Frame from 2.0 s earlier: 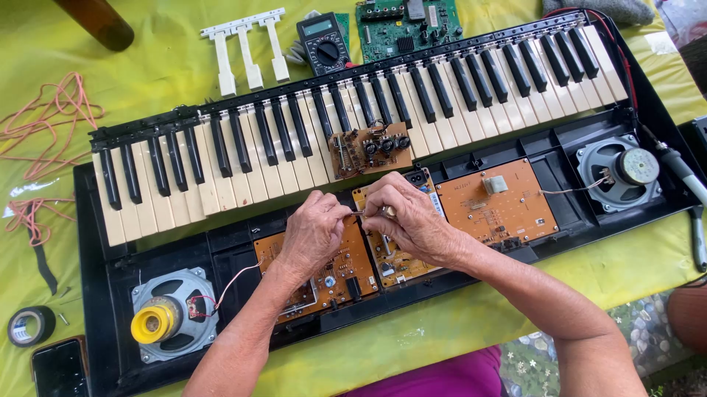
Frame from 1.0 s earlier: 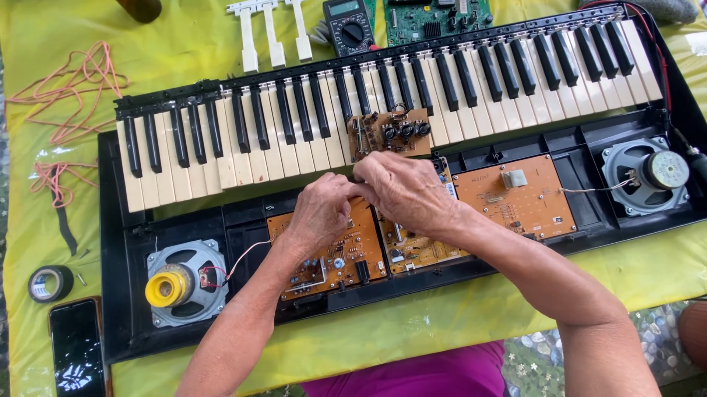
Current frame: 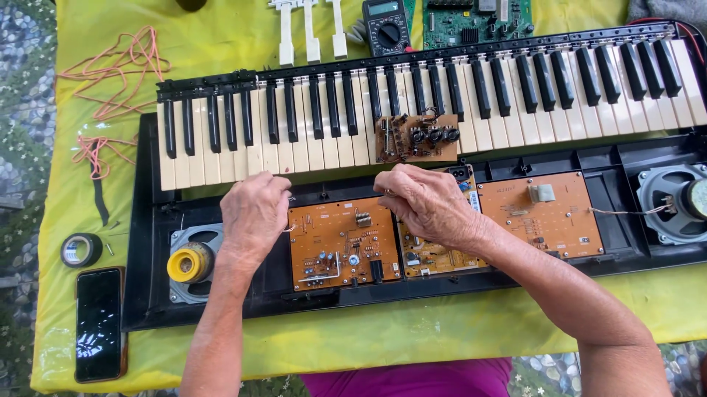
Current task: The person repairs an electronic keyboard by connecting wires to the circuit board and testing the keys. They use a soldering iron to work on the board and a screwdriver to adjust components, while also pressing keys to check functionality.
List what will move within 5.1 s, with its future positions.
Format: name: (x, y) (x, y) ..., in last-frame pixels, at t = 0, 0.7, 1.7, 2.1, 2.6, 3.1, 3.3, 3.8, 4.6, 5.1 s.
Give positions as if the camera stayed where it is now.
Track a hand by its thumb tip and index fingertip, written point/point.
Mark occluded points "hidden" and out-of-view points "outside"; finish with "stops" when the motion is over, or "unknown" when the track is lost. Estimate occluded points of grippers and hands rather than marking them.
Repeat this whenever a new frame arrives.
slim screwdriver with brass cap: (388, 192) (394, 187) (344, 192) (337, 198) (335, 198) (330, 198) (326, 197) (335, 203) (355, 215) (356, 209)
left hand: (286, 193)/(287, 190) (296, 198)/(290, 197) (327, 195)/(309, 169) (332, 206)/(326, 187) (311, 192)/(313, 190) (312, 193)/(315, 191) (314, 195)/(317, 193) (314, 197)/(319, 193) (332, 207)/(331, 206) (330, 206)/(331, 206)
right hand: (379, 196)/(375, 184) (385, 192)/(384, 183) (327, 196)/(327, 192) (330, 213)/(335, 206) (336, 210)/(344, 199) (339, 203)/(338, 200) (341, 201)/(339, 201) (341, 200)/(336, 199) (339, 223)/(338, 210) (342, 216)/(343, 206)

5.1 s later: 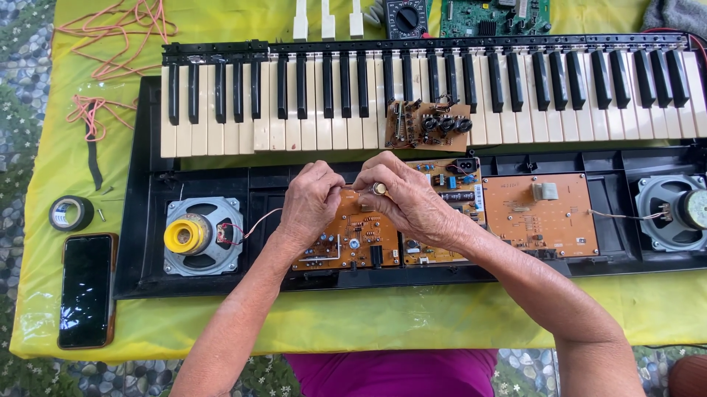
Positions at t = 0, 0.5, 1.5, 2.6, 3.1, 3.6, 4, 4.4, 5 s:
slim screwdriver with brass cap: (373, 189) (352, 184) hidden (328, 178) (327, 182) (341, 169) (315, 190) (307, 191) (295, 184)
left hand: (339, 187)/(340, 188) (342, 188)/(342, 189) (327, 187)/(338, 184) (287, 186)/(287, 185) (298, 175)/(294, 177) (295, 172)/(296, 179) (288, 175)/(288, 182) (288, 186)/(291, 186) (264, 233)/(270, 234)
right hand: (358, 195)/(360, 185) (351, 183)/(352, 175) (320, 182)/(336, 177) (326, 180)/(334, 174) (322, 185)/(326, 181) (335, 175)/(335, 166) (291, 192)/(291, 181) (288, 188)/(290, 182) (295, 190)/(301, 181)

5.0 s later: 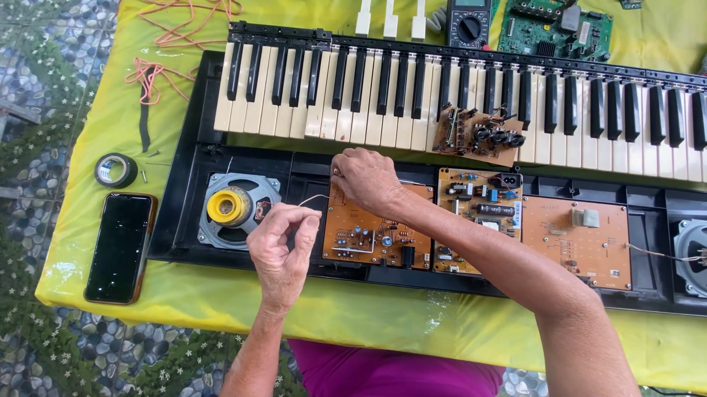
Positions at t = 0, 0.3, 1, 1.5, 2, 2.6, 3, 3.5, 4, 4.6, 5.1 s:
slim screwdriver with brass cap: (336, 173) (334, 172) (339, 161) hidden hidden (333, 186) (335, 182) hidden hidden (363, 168) (360, 170)
left hand: (314, 213)/(318, 215) (312, 212)/(318, 214) (321, 214)/(324, 215) (318, 217)/(321, 220) (325, 217)/(327, 221) (328, 222)/(330, 223) (330, 220)/(332, 224) (331, 220)/(336, 221) (341, 221)/(343, 221) (339, 198)/(333, 182) (343, 202)/(332, 182)

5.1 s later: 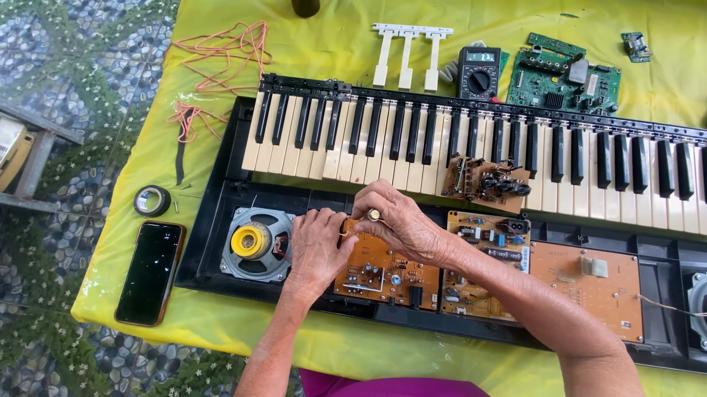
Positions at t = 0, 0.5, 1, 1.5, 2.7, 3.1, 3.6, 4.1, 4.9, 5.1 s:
slim screwdriver with brass cap: (369, 217) (363, 217) (340, 216) (321, 213) (344, 211) (359, 205) (342, 217) (350, 213) (350, 210) (357, 207)
right hand: (353, 224)/(357, 217) (347, 225)/(356, 215) (341, 217)/(352, 214) (319, 220)/(323, 210) (347, 206)/(344, 195) (360, 208)/(365, 187) (346, 210)/(340, 205) (354, 210)/(353, 199) (343, 219)/(345, 207) (345, 216)/(351, 203)

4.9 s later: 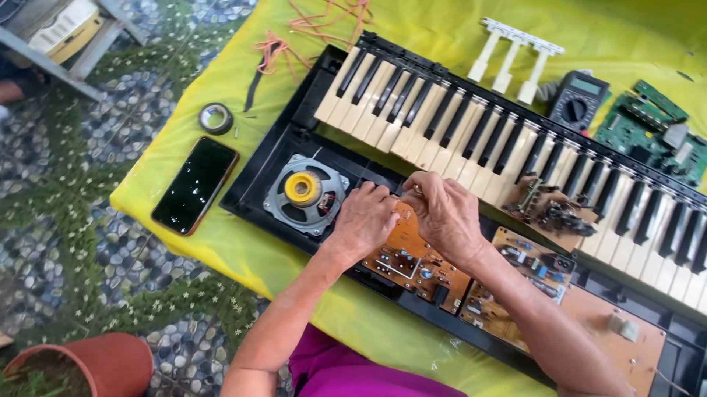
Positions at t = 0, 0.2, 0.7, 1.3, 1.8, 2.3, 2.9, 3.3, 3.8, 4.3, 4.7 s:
slim screwdriver with brass cap: (413, 191) (422, 190) (448, 200) (490, 234) (488, 232) (525, 235) (557, 242) (673, 300) (674, 351) (641, 326) (623, 325)
left hand: (396, 217)/(393, 206) (395, 218)/(392, 205) (393, 215)/(392, 202) (423, 223)/(428, 219) (425, 225)/(427, 220) (426, 221)/(429, 219) (423, 218)/(430, 219) (421, 215)/(440, 216) (427, 222)/(434, 220) (504, 283)/(525, 254) (523, 292)/(529, 253)
right hand: (402, 197)/(410, 186) (406, 194)/(418, 184) (439, 202)/(453, 192) (475, 231)/(486, 226) (474, 231)/(484, 225) (508, 232)/(520, 227) (543, 231)/(554, 222) outside (696, 367)/(701, 366) (621, 320)/(641, 319) (615, 310)/(624, 313)

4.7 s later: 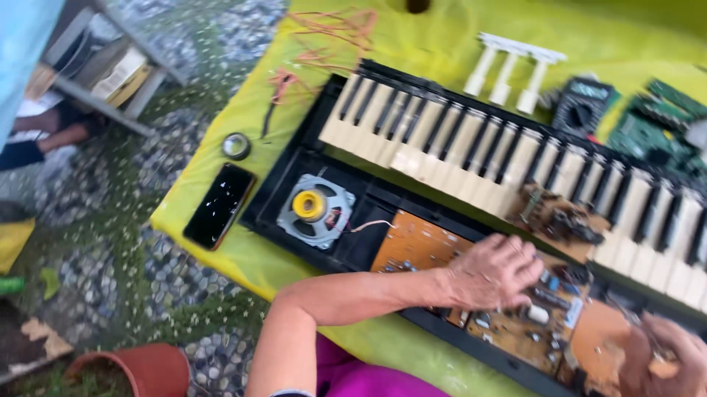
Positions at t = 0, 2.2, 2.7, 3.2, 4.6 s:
slim screwdriver with brass cap: (652, 340) hidden (652, 342) (685, 351) (678, 330)
left hand: (532, 301)/(536, 260) (530, 283)/(533, 271) (516, 291)/(534, 265) (524, 292)/(539, 267) (552, 262)/(575, 234)
right hand: (642, 322)/(652, 326) (648, 318)/(654, 319) (650, 332)/(667, 338) (682, 345)/(695, 344) (706, 347)/outside

